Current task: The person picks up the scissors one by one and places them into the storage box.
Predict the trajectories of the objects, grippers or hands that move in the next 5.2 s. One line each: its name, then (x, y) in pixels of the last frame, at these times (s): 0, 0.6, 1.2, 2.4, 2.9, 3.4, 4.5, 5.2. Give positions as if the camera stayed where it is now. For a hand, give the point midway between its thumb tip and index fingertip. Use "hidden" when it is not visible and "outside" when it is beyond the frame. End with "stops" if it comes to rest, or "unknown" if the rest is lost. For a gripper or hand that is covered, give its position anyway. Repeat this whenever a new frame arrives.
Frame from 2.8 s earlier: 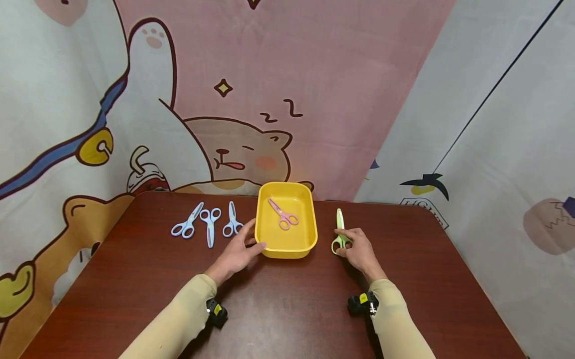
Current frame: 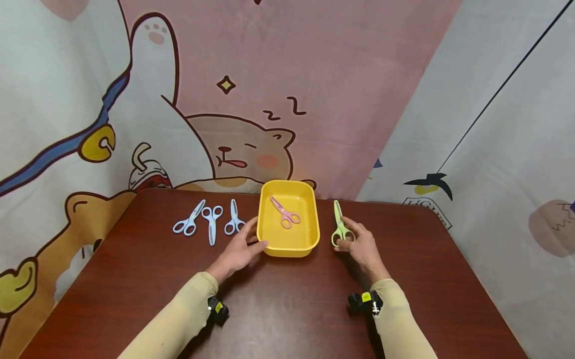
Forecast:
green scissors: (341, 225) (338, 223) (337, 221) (329, 214) (326, 212) (321, 210) (311, 207) (306, 206)
right hand: (345, 230) (343, 228) (341, 225) (332, 217) (329, 216) (324, 215) (313, 212) (308, 211)

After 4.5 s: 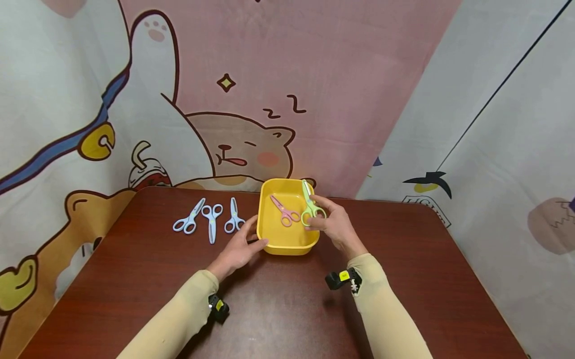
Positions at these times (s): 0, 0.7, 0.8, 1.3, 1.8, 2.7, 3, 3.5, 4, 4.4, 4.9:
green scissors: (311, 205) (306, 204) (305, 204) (300, 205) (295, 204) (289, 200) (288, 199) (286, 199) (283, 202) stops
right hand: (313, 210) (308, 209) (307, 209) (303, 210) (299, 209) (291, 203) (291, 202) (288, 201) (286, 203) stops

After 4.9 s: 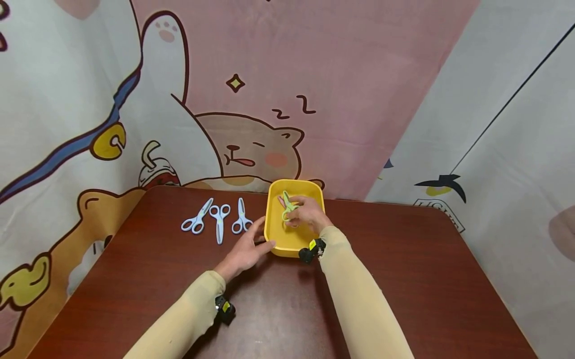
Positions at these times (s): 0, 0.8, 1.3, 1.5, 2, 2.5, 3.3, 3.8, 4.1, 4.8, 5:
green scissors: (288, 206) (285, 210) (280, 216) stops
right hand: (293, 208) (289, 211) (289, 215) (289, 214) (290, 211) (296, 208) (308, 208) (323, 208) (328, 212) (335, 224) (333, 227)

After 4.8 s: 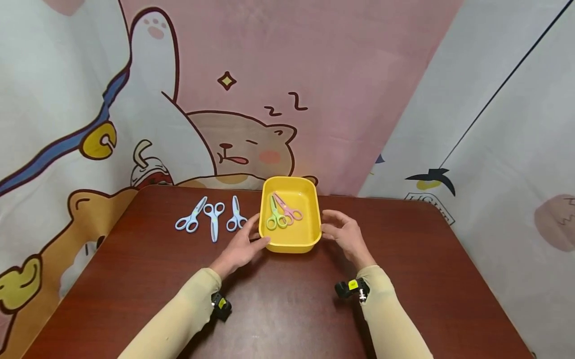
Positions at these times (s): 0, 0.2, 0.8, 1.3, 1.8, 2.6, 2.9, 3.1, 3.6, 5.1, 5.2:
left hand: (270, 226) (270, 226) (271, 226) (270, 225) (270, 225) (270, 224) (263, 222) (260, 223) (251, 220) (232, 217) (231, 217)

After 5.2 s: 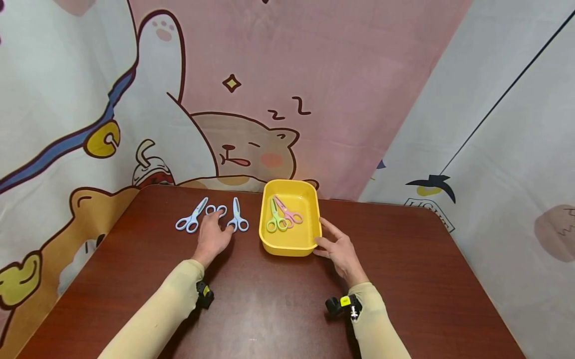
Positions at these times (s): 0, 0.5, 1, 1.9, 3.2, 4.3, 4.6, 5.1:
light blue scissors: (216, 212) (215, 214) (221, 225) (216, 229) (228, 223) (234, 220) (234, 219) (236, 216)
left hand: (232, 218) (230, 218) (230, 224) (242, 238) (239, 235) (242, 228) stops

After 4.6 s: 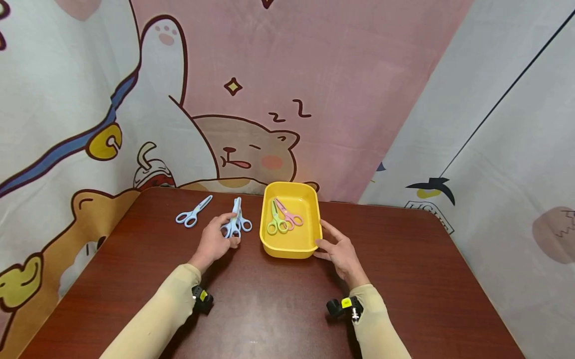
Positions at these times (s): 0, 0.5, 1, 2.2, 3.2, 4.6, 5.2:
light blue scissors: (234, 221) (237, 218) (239, 217) (245, 214) (255, 211) (271, 203) (277, 200)
left hand: (243, 228) (245, 226) (247, 225) (255, 221) (266, 217) (281, 211) (287, 207)

